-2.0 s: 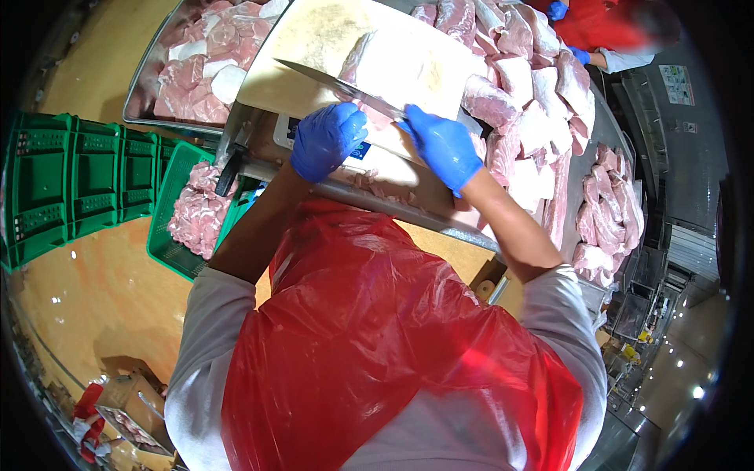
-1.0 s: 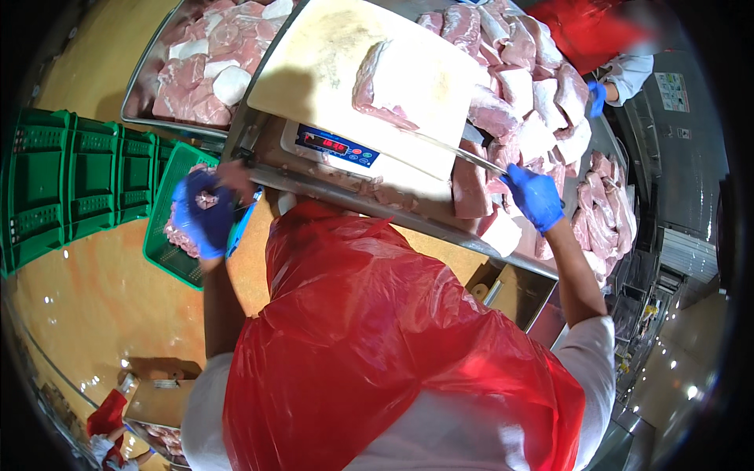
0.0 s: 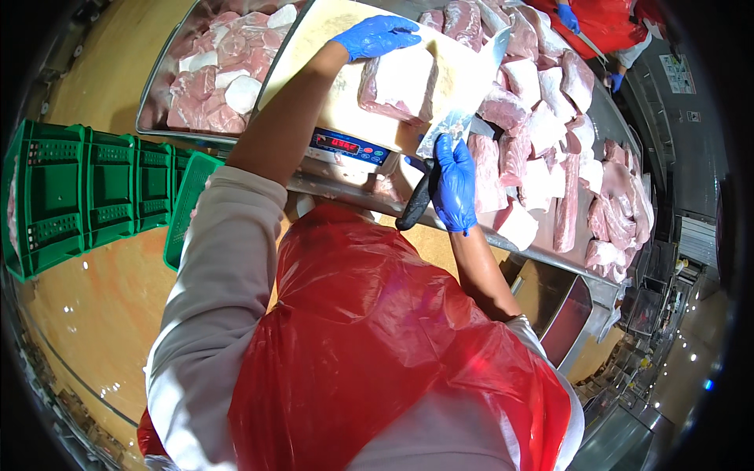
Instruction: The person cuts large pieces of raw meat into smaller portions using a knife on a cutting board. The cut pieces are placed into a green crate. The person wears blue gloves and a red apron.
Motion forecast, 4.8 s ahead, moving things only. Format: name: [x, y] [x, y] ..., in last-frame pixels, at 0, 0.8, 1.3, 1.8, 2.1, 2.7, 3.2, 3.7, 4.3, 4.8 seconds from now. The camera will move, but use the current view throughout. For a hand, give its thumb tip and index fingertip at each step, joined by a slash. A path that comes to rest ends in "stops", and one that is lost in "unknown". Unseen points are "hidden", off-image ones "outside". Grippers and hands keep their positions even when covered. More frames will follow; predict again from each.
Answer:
large knife with black handle: [451, 127] [342, 47] [460, 152] [382, 115] [485, 140] [428, 80] [510, 90] [524, 286] [540, 266] [538, 197]
squarish pork loin piece with white fat: [397, 80] [381, 68] [376, 74] [384, 76] [386, 77] [383, 74] hidden hidden hidden hidden
thick pork loin piece with white fat: [485, 173] [485, 173] [485, 173] [485, 173] [485, 173] hidden hidden [491, 164] [522, 194] [403, 71]
small fatty meat scrap: hidden hidden hidden [346, 114] [222, 164] hidden hidden hidden hidden hidden
left hand: [414, 41]/[413, 32] [349, 96]/[341, 93] [310, 111]/[305, 111] [347, 116]/[340, 118] [227, 169]/[220, 168] [187, 249]/[184, 241] [284, 87]/[288, 72] [480, 200]/[497, 194] [523, 200]/[530, 167] [399, 31]/[414, 38]
right hand: [444, 135]/[434, 126] [373, 96]/[385, 91] [487, 195]/[492, 191] [426, 148]/[427, 140] [500, 180]/[502, 178] [430, 72]/[422, 64] [492, 106]/[486, 95] [509, 291]/[504, 285] [530, 270]/[525, 263] [524, 211]/[515, 207]

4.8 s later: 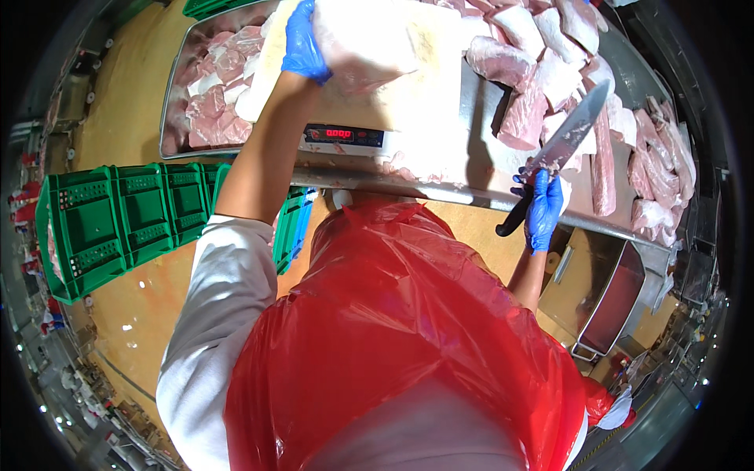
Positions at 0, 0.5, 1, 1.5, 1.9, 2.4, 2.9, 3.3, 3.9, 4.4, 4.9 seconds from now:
large knife with black handle: [556, 152] [501, 117] [301, 52] [454, 123] [336, 69] [446, 119] [318, 80] [460, 121] [496, 72] [461, 97] [341, 72]
thick pork loin piece with white fat: [363, 49] [336, 58] [320, 61] [343, 66] [334, 59] [336, 57] [336, 57] [336, 57] [350, 60] [366, 68] [366, 68]
pink meat slice with fat edge: hidden hidden hidden hidden [318, 89] [321, 109] [315, 118] [207, 199] hidden hidden hidden
left hand: [350, 11]/[370, 13] [302, 85]/[291, 65] [324, 101]/[304, 94] [297, 105]/[280, 100] [342, 115]/[339, 102] [310, 132]/[302, 123] [304, 139]/[298, 127] [202, 206]/[192, 197] [351, 42]/[323, 16] [308, 84]/[300, 58] [298, 118]/[294, 108]
right hand: [542, 171]/[533, 168] [492, 151]/[488, 153] [332, 82]/[345, 73] [501, 152]/[505, 143] [377, 99]/[389, 91] [497, 139]/[496, 130] [356, 104]/[356, 92] [494, 161]/[494, 144] [483, 120]/[486, 120] [461, 148]/[466, 143] [371, 117]/[381, 109]

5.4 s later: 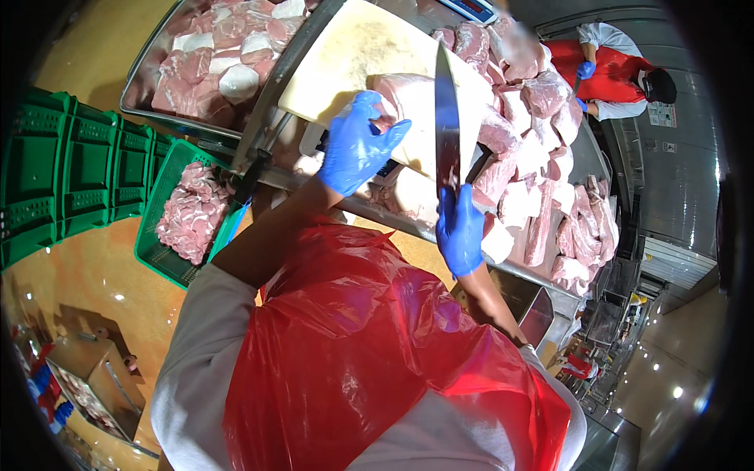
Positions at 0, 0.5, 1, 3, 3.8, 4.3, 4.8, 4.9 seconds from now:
large knife with black handle: [448, 144] [426, 169] [402, 150] [497, 112] [421, 112] [456, 186] [417, 151] [445, 170]
thick pork loin piece with white fat: [415, 108] [420, 112] [429, 118] [429, 118] [429, 105] stops
narrow pink meat strip: hidden [379, 114] [381, 162] hidden hidden hidden hidden hidden
left hand: [403, 123]/[390, 109] [384, 128]/[372, 124] [339, 130]/[333, 128] [343, 133]/[342, 100] [397, 148]/[400, 137] [374, 163]/[370, 158] [370, 161]/[368, 160] [369, 163]/[368, 164]
right hand: [440, 202]/[452, 196] [442, 219]/[449, 213] [428, 202]/[433, 191] [491, 118]/[485, 110] [433, 162]/[440, 162] [492, 215]/[488, 205] [457, 188]/[454, 172] [482, 200]/[477, 187]

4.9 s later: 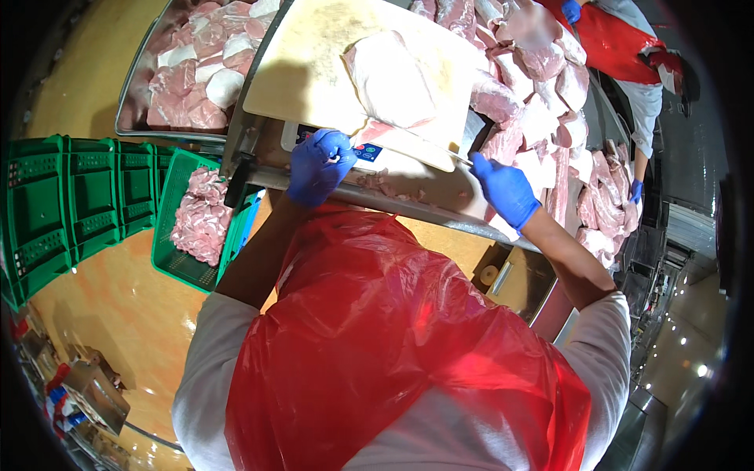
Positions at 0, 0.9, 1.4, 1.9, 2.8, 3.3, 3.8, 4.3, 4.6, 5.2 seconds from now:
large knife with black handle: [436, 146] [322, 94] [525, 112] [482, 105] [441, 171] [374, 53] [429, 178] [384, 55] [417, 196] [388, 147]
thick pork loin piece with white fat: [390, 80] [390, 80] [390, 80] [404, 92] [388, 89] [388, 89] [388, 89] [388, 89] [388, 89] [391, 95]
narrow fatty meat strip: [371, 131] [334, 135] hidden hidden hidden hidden hidden hidden hidden hidden
thin pale meat strip: hidden hidden hidden hidden [333, 122] [327, 126] [321, 141] hidden hidden hidden
left hand: [346, 150]/[344, 151] [322, 162]/[320, 158] [219, 152]/[211, 129] [378, 103]/[406, 52] [311, 125]/[306, 127] [271, 149]/[262, 136] [320, 146]/[319, 135] [182, 209]/[175, 196] [227, 128]/[226, 117] [351, 120]/[335, 102]
right hand: [480, 175]/[474, 161] [361, 128]/[360, 117] [502, 134]/[502, 125] [468, 130]/[471, 129] [479, 205]/[479, 195] [370, 104]/[381, 92] [458, 218]/[461, 207] [375, 95]/[388, 94] [431, 230]/[438, 222] [406, 203]/[416, 194]

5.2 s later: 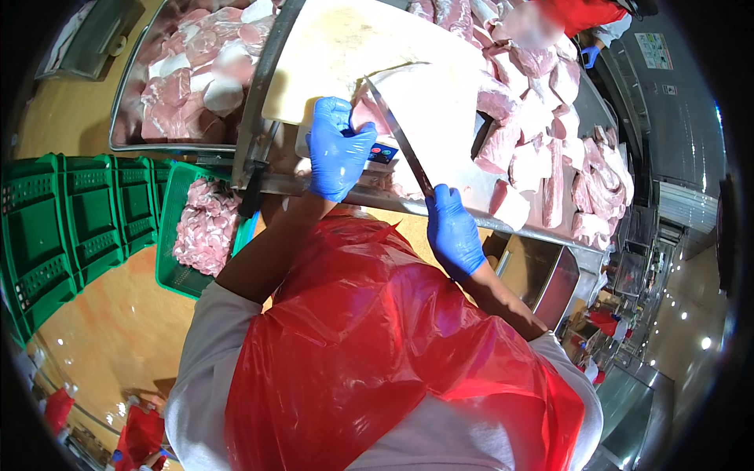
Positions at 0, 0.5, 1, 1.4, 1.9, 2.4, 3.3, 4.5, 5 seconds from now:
large knife with black handle: [406, 150] [380, 120] [485, 137] [417, 73] [491, 142] [495, 275] [516, 206] [443, 141] [339, 76]
thick pork loin piece with white fat: [412, 100] [410, 100] [410, 100] [396, 78] [226, 80] stops
broad pink pork loin piece: [497, 147] [497, 147] [497, 147] [497, 147] [497, 147] [480, 136] [436, 53] [394, 71] [393, 64]
thin pink meat slice: [368, 115] [345, 115] hidden hidden hidden hidden hidden hidden hidden
left hand: [371, 124]/[356, 108] [320, 114]/[313, 99] [170, 245]/[162, 240] [173, 234]/[168, 223] [362, 145]/[371, 127] [488, 145]/[471, 139] [440, 61]/[428, 54] [358, 123]/[352, 129] [371, 135]/[361, 111]
right hand: [427, 202]/[436, 193] [413, 174]/[417, 158] [474, 152]/[468, 151] [413, 70]/[406, 61] [480, 169]/[475, 168] [484, 281]/[478, 281] [507, 215]/[502, 213] [476, 165]/[477, 157] [402, 116]/[401, 107]

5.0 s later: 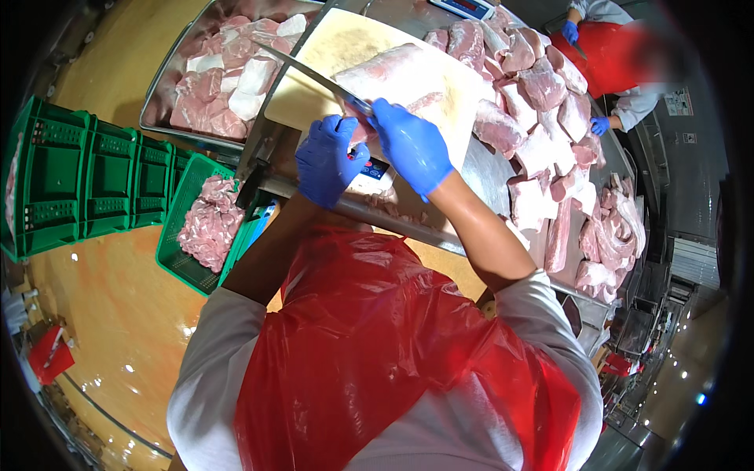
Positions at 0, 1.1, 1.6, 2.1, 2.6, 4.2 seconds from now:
large knife with black handle: [333, 87] [364, 91] [431, 124] [362, 106] [424, 150] [451, 136]
small pink meat slice: hidden hidden hidden [339, 111] [208, 197] hidden
left hand: [362, 146]/[354, 123] [202, 170]/[200, 164] [346, 97]/[333, 84] [339, 118]/[332, 112] [199, 200]/[196, 187] [184, 193]/[172, 196]
right hand: [387, 129]/[388, 120] [384, 146]/[394, 140] [433, 188]/[439, 184] [393, 157]/[395, 142] [440, 197]/[449, 192] [455, 183]/[460, 179]

